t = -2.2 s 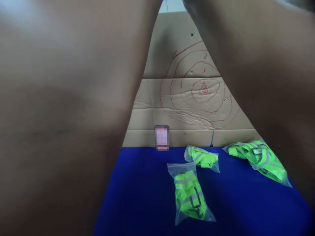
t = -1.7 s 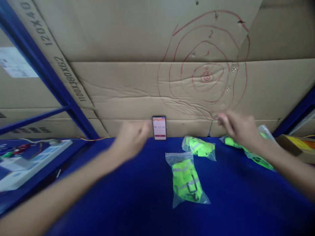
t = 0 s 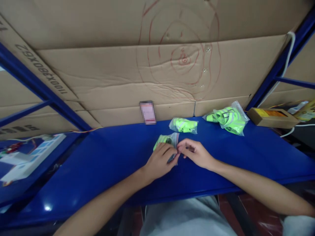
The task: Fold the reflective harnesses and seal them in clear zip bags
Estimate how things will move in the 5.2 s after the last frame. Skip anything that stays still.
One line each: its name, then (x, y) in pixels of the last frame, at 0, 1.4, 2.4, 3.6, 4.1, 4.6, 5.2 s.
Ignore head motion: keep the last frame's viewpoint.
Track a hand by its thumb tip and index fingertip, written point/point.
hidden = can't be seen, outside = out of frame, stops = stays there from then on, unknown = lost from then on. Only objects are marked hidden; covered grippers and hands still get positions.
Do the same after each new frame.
neon green reflective harness: (162, 142) (168, 146) (176, 146) (178, 150) (179, 149) (181, 148) (185, 135)
clear zip bag: (166, 142) (172, 145) (180, 146) (181, 149) (181, 150) (181, 151) (166, 141)
left hand: (177, 154)/(177, 156) (173, 164)/(169, 138) (176, 162)/(172, 132) (179, 162)/(177, 137) (178, 160)/(179, 140) (179, 161)/(184, 141) (167, 152)/(166, 130)
right hand: (179, 149)/(177, 150) (187, 146)/(187, 147) (180, 156)/(181, 146) (177, 154)/(179, 152) (175, 158)/(181, 152) (173, 156)/(177, 148) (188, 134)/(189, 135)

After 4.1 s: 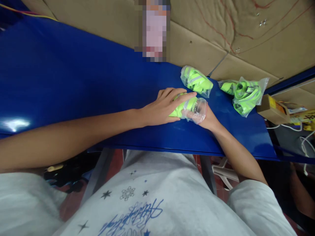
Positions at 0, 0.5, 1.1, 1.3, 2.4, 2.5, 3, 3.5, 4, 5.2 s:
neon green reflective harness: (183, 107) (188, 107) (203, 92) (210, 92) (193, 101) (193, 104) (207, 93) (222, 81) stops
clear zip bag: (189, 109) (193, 109) (193, 86) (181, 79) (71, 45) stops
neon green reflective harness: (197, 81) (197, 81) hidden hidden (197, 80) (200, 79) (218, 70) (175, 98) (186, 97) (187, 99)
clear zip bag: (196, 81) (196, 81) hidden hidden (195, 79) (199, 78) (217, 68) (171, 97) (179, 100) (187, 100)
left hand: (180, 118)/(194, 96) (180, 119)/(202, 100) (176, 105)/(185, 74) (159, 94)/(165, 65) (173, 123)/(181, 106) (179, 121)/(186, 109) (206, 92)/(204, 83) (160, 93)/(156, 97) (179, 107)/(171, 113) (176, 112)/(166, 122)
right hand: (181, 115)/(186, 111) (181, 112)/(183, 104) (212, 93)/(206, 94) (218, 89)/(211, 91) (199, 92)/(207, 77) (205, 87)/(207, 79) (230, 86)/(234, 69) (183, 111)/(186, 87) (178, 111)/(179, 114) (201, 100)/(201, 109)

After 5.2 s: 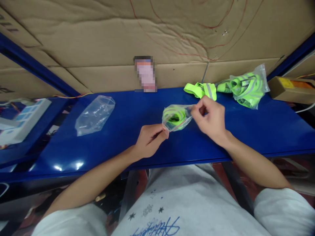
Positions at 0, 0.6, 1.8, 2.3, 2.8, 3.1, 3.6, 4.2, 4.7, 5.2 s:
neon green reflective harness: (175, 117) (173, 125) (179, 120) (176, 123) (189, 95) (182, 103) (178, 96) stops
clear zip bag: (177, 117) (175, 124) (182, 119) (178, 123) (157, 102) (112, 92) (118, 97) (115, 104) stops
neon green reflective harness: (248, 85) (248, 85) (248, 85) (248, 85) (248, 85) (248, 85) (248, 85) (251, 88) (190, 96) (162, 123)
clear zip bag: (251, 83) (251, 83) (251, 83) (251, 83) (251, 83) (251, 83) (251, 83) (253, 84) (193, 95) (166, 121)
left hand: (170, 129)/(166, 139) (176, 141)/(154, 104) (171, 132)/(173, 110) (170, 133)/(178, 113) (149, 114)/(144, 90) (124, 98)/(96, 85) (135, 99)/(121, 86) (148, 109)/(145, 102) (166, 119)/(170, 96) (156, 123)/(164, 106)
right hand: (188, 113)/(191, 119) (187, 114)/(183, 120) (184, 129)/(178, 123) (172, 131)/(175, 127) (191, 99)/(190, 95) (183, 102)/(183, 102) (228, 79)/(228, 71) (238, 95)/(248, 77) (189, 117)/(178, 108) (182, 114)/(182, 117)

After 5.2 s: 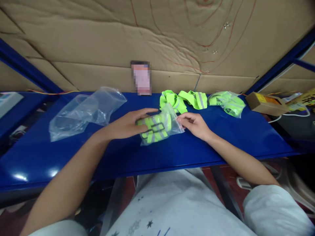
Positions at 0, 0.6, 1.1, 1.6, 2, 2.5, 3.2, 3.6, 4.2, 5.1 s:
neon green reflective harness: (156, 127) (157, 127) (157, 125) (159, 125) (161, 125) (166, 126) (167, 124) (169, 123) (172, 119) (222, 79)
clear zip bag: (160, 125) (159, 126) (160, 125) (165, 125) (166, 126) (173, 126) (173, 127) (175, 124) (176, 121) (129, 98)
left hand: (150, 127)/(158, 111) (174, 137)/(166, 138) (166, 132)/(163, 138) (161, 127)/(161, 121) (163, 140)/(163, 114) (169, 137)/(169, 117) (170, 133)/(171, 116) (170, 132)/(174, 116) (170, 130)/(172, 111) (136, 105)/(119, 92)
right hand: (176, 120)/(176, 122) (169, 132)/(171, 134) (171, 132)/(173, 134) (176, 130)/(179, 131) (172, 130)/(175, 130) (172, 127)/(172, 126) (169, 133)/(171, 118) (170, 130)/(176, 121) (171, 128)/(178, 118) (233, 78)/(223, 81)

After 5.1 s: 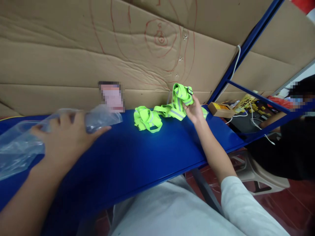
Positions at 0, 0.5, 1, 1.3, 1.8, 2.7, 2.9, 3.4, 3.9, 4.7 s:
neon green reflective harness: (183, 95) (162, 105) stops
clear zip bag: (96, 119) (86, 127) (72, 138) stops
neon green reflective harness: (198, 114) (198, 114) (190, 111) (179, 107) (127, 155) (132, 144) (132, 143) (129, 140) (137, 145) (141, 144)
clear zip bag: (198, 114) (198, 114) (191, 110) (179, 104) (130, 150) (134, 149) (134, 147) (132, 140) (140, 146) (145, 143)
right hand: (192, 94)/(186, 96) (201, 102)/(204, 101) unknown

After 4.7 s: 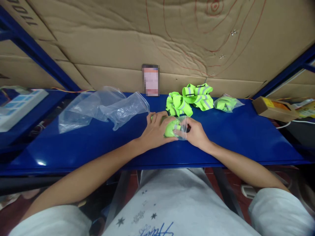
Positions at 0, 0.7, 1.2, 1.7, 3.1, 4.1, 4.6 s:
neon green reflective harness: (170, 128) (201, 101) (195, 100) stops
clear zip bag: (176, 128) (168, 113) (149, 105) (129, 111) stops
neon green reflective harness: (226, 104) (226, 104) (226, 104) hidden (174, 124) (179, 124) (173, 127)
clear zip bag: (228, 104) (228, 104) (228, 104) hidden (172, 132) (179, 123) (176, 123)
left hand: (178, 139)/(174, 118) (166, 123)/(162, 104) (151, 116)/(158, 108) (156, 119)/(160, 111) (175, 137)/(173, 140) (173, 136)/(168, 136) (181, 144)/(167, 108)
right hand: (173, 132)/(181, 128) (208, 101)/(208, 102) (233, 91)/(237, 92) unknown

